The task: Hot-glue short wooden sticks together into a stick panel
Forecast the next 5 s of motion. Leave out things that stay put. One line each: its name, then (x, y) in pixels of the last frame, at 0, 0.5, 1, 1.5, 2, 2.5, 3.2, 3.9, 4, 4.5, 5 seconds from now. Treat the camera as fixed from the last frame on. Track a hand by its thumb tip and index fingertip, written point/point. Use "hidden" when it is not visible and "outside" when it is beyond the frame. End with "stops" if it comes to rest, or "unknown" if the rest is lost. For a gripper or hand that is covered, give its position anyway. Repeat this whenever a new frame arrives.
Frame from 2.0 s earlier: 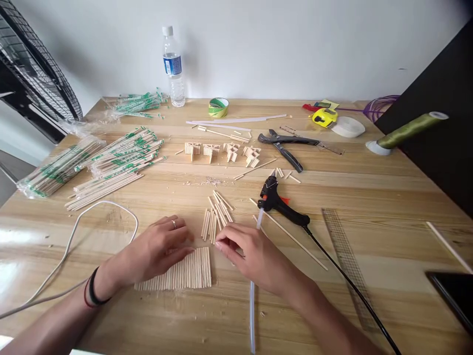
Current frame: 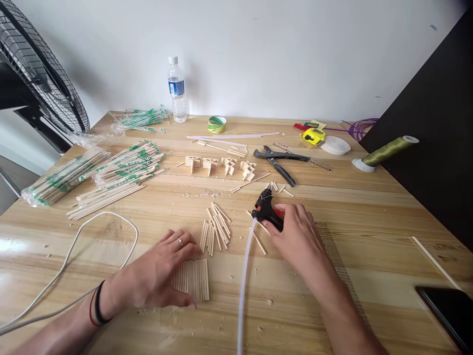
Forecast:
black hot glue gun: (266, 209) (257, 208) (255, 221) (249, 224) (247, 224) (239, 231) (240, 231) (242, 236) (241, 236) (243, 243) (241, 258)
flat panel of glued wooden sticks: (174, 283) (165, 254) (166, 235) (168, 233) (169, 240) (171, 239) (171, 239) (168, 240) (168, 240) (165, 237) (166, 242)
left hand: (196, 306)/(203, 260) (170, 272)/(195, 242) (183, 248)/(197, 221) (194, 245)/(206, 221) (194, 252)/(213, 226) (199, 252)/(211, 228) (198, 253)/(202, 229) (195, 250)/(197, 223) (194, 250)/(197, 223) (185, 245)/(190, 218) (190, 253)/(194, 221)
right hand: (267, 219)/(271, 209) (261, 222)/(261, 207) (249, 226)/(247, 228) (242, 230)/(245, 234) (238, 227)/(239, 234) (231, 232)/(238, 244) (231, 231)/(240, 245) (228, 233)/(235, 244) (227, 234)/(233, 246) (230, 250)/(240, 265) (237, 273)/(239, 279)

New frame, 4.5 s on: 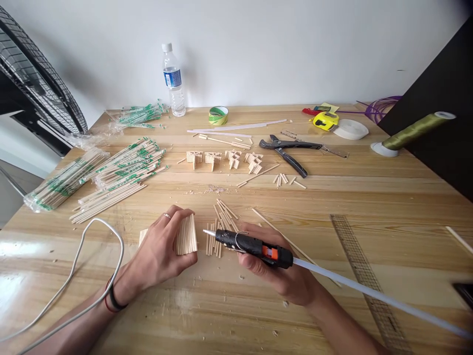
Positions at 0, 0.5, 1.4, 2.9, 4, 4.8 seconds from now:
black hot glue gun: (253, 248) (253, 264) (253, 262) (254, 259) (255, 252) (256, 247)
flat panel of glued wooden sticks: (169, 240) (170, 246) stops
left hand: (191, 247)/(194, 218) (196, 255)/(199, 222) (197, 258)/(200, 224) (196, 259)/(201, 225) stops
right hand: (239, 254)/(251, 269) (249, 281)/(251, 283) (245, 276)/(242, 276) (244, 269)/(248, 274) (237, 256)/(260, 270) (249, 252)/(251, 266)

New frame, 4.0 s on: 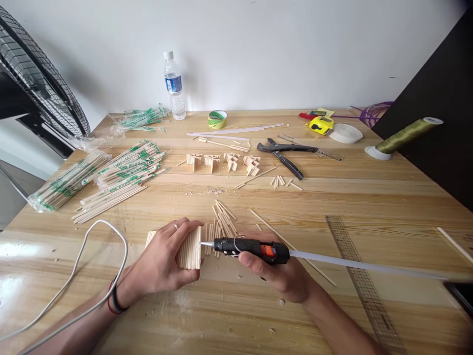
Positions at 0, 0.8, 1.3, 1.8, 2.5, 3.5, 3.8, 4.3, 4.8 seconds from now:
right hand: (234, 253)/(257, 267) (245, 249)/(248, 263) (237, 248)/(255, 264) (235, 247)/(260, 261) (236, 250)/(260, 265) (239, 246)/(247, 262) (239, 245)/(252, 264) (235, 243)/(257, 260) (241, 241)/(248, 258)

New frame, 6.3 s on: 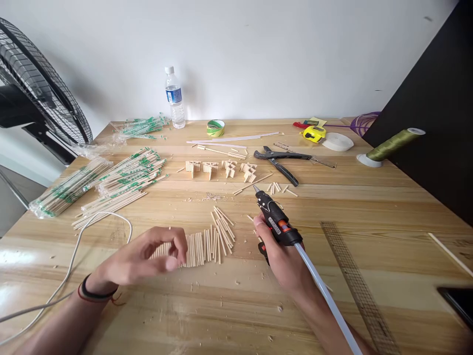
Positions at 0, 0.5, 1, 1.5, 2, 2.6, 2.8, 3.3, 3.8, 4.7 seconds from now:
black hot glue gun: (277, 218) (276, 218) (274, 218) (273, 220) (266, 223) (252, 231) (243, 235) (245, 233) (239, 237) (236, 243)
flat panel of glued wooden sticks: (172, 251) (172, 251) (172, 251) (172, 251) (172, 252) (170, 242) (170, 240) (169, 246) (171, 249) (173, 251)
left hand: (182, 261)/(181, 268) (184, 239)/(187, 261) (192, 244)/(192, 264) (197, 253)/(192, 253) (197, 262)/(205, 238) (194, 256)/(205, 228) (195, 255)/(205, 227) (196, 257)/(210, 222) (199, 262)/(210, 226) (199, 262)/(203, 237)
right hand: (256, 217)/(256, 224) (256, 218)/(256, 223) (254, 219)/(255, 225) (251, 220)/(253, 228) (247, 222)/(249, 230) (236, 230)/(224, 234) (230, 239)/(213, 235) (232, 235)/(216, 228) (225, 244)/(211, 233) (224, 247)/(210, 232)

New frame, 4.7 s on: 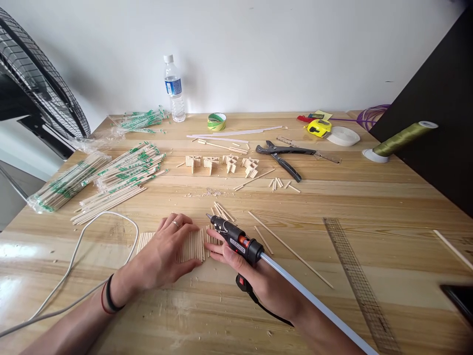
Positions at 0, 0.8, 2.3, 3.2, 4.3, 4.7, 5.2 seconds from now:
black hot glue gun: (236, 239) (234, 239) (233, 241) (255, 224) (249, 228) stops
left hand: (198, 258)/(203, 233) (200, 256)/(207, 229) (199, 255)/(204, 230) (191, 235)/(188, 231) (193, 234)/(189, 239) (195, 232)/(185, 242) (191, 228)/(185, 242)
right hand: (223, 244)/(209, 228) (223, 246)/(208, 230) (221, 248)/(206, 234) (237, 225)/(229, 232) (235, 230)/(235, 240) stops

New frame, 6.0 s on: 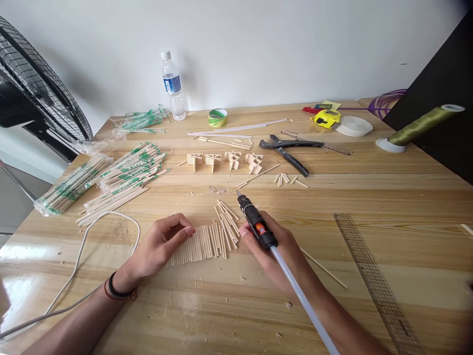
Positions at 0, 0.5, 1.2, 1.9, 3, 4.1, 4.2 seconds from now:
black hot glue gun: (257, 222) (253, 221) (255, 213) (261, 206) stops
flat panel of glued wooden sticks: (178, 246) (178, 246) (178, 246) (178, 246) (175, 262) stops
short wooden stick: (211, 241) (211, 241) (211, 241) (211, 241) (211, 263) stops
left hand: (194, 227)/(189, 240) (192, 230)/(188, 238) (186, 225)/(186, 222) (201, 259)/(209, 226) (203, 278)/(220, 236) stops
right hand: (242, 228)/(248, 235) (243, 233)/(250, 232) (257, 225)/(256, 216) (265, 213)/(265, 200) (217, 274)/(209, 250) (223, 275)/(215, 253) (222, 274)/(216, 254)

